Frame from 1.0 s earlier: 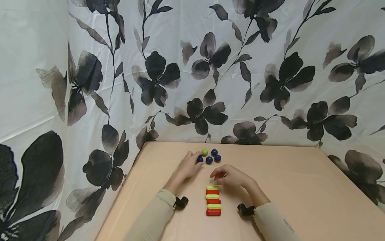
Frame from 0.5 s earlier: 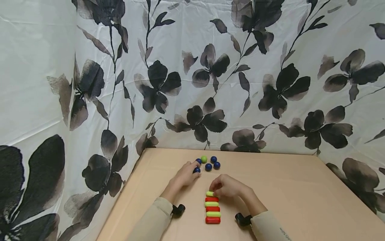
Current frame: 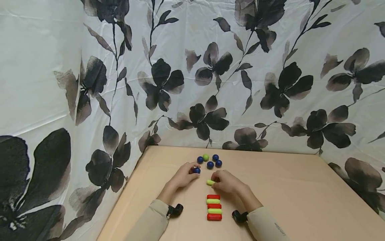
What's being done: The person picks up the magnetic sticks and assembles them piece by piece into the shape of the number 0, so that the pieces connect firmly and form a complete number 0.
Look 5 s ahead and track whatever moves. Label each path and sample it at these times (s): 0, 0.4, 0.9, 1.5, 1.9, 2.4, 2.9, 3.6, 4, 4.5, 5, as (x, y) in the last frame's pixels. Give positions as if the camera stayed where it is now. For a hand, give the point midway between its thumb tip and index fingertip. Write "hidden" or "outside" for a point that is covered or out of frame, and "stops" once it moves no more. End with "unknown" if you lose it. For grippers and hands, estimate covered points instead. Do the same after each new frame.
lime green magnetic stick: (212, 183) (210, 173) stops
blue magnetic ball: (210, 165) (210, 165) (210, 165) (210, 165) (210, 165) (210, 165) (210, 164) (210, 163) (214, 159) (219, 163) (220, 170)
right hand: (210, 186) (208, 176) (208, 175) (207, 175) (208, 167) (211, 158) (207, 164) (208, 164) (211, 160) (217, 163) (217, 171)

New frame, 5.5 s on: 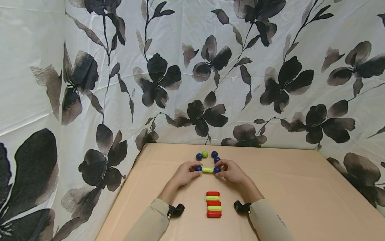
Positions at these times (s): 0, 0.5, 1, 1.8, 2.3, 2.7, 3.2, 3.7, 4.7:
red magnetic stick: (213, 193) (213, 193) (213, 193) (213, 193) (215, 194) (215, 193) (211, 182) (203, 177) (199, 176)
left hand: (201, 170) (201, 168) (199, 165) (212, 190) (215, 195) (215, 193) (212, 186) (205, 180) (202, 176)

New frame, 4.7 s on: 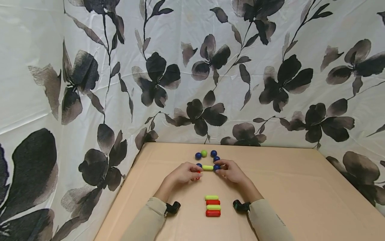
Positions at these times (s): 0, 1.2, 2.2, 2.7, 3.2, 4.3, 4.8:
lime green magnetic stick: (212, 197) (212, 197) (212, 197) (209, 187) (212, 184) (217, 176) (218, 177)
left hand: (201, 175) (198, 164) stops
right hand: (214, 168) (216, 165) (209, 192) (208, 190) (207, 190) (213, 179) (214, 173)

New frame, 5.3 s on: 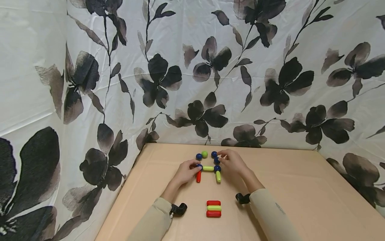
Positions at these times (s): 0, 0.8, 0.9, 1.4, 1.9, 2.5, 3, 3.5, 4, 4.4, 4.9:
blue magnetic ball: (217, 161) (218, 163) (219, 163) (221, 163) (223, 163) (223, 165) (222, 174) (221, 183) (220, 186) stops
right hand: (217, 158) (216, 161) (216, 161) (218, 162) (220, 162) (219, 166) (219, 175) (218, 185) (217, 187) (216, 186) (215, 183)

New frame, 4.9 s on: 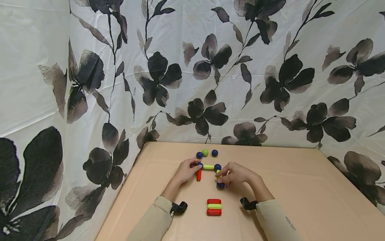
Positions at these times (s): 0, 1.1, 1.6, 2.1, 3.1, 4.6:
blue magnetic ball: (199, 155) (199, 155) (199, 155) (199, 155) (196, 164) (199, 180)
left hand: (200, 165) (200, 164) (197, 154) (200, 153) (197, 165) (202, 184)
right hand: (216, 180) (214, 167) stops

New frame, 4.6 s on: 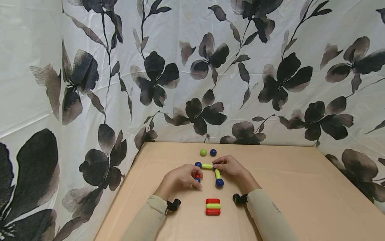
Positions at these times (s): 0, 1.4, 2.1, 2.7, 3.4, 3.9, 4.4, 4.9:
red magnetic stick: (213, 201) (213, 201) (213, 201) (213, 201) (212, 201) (208, 192) (208, 191) (208, 187)
left hand: (200, 184) (199, 162) stops
right hand: (213, 166) (212, 165) (214, 166) (208, 187) (208, 201) (204, 197) (202, 199) (203, 193)

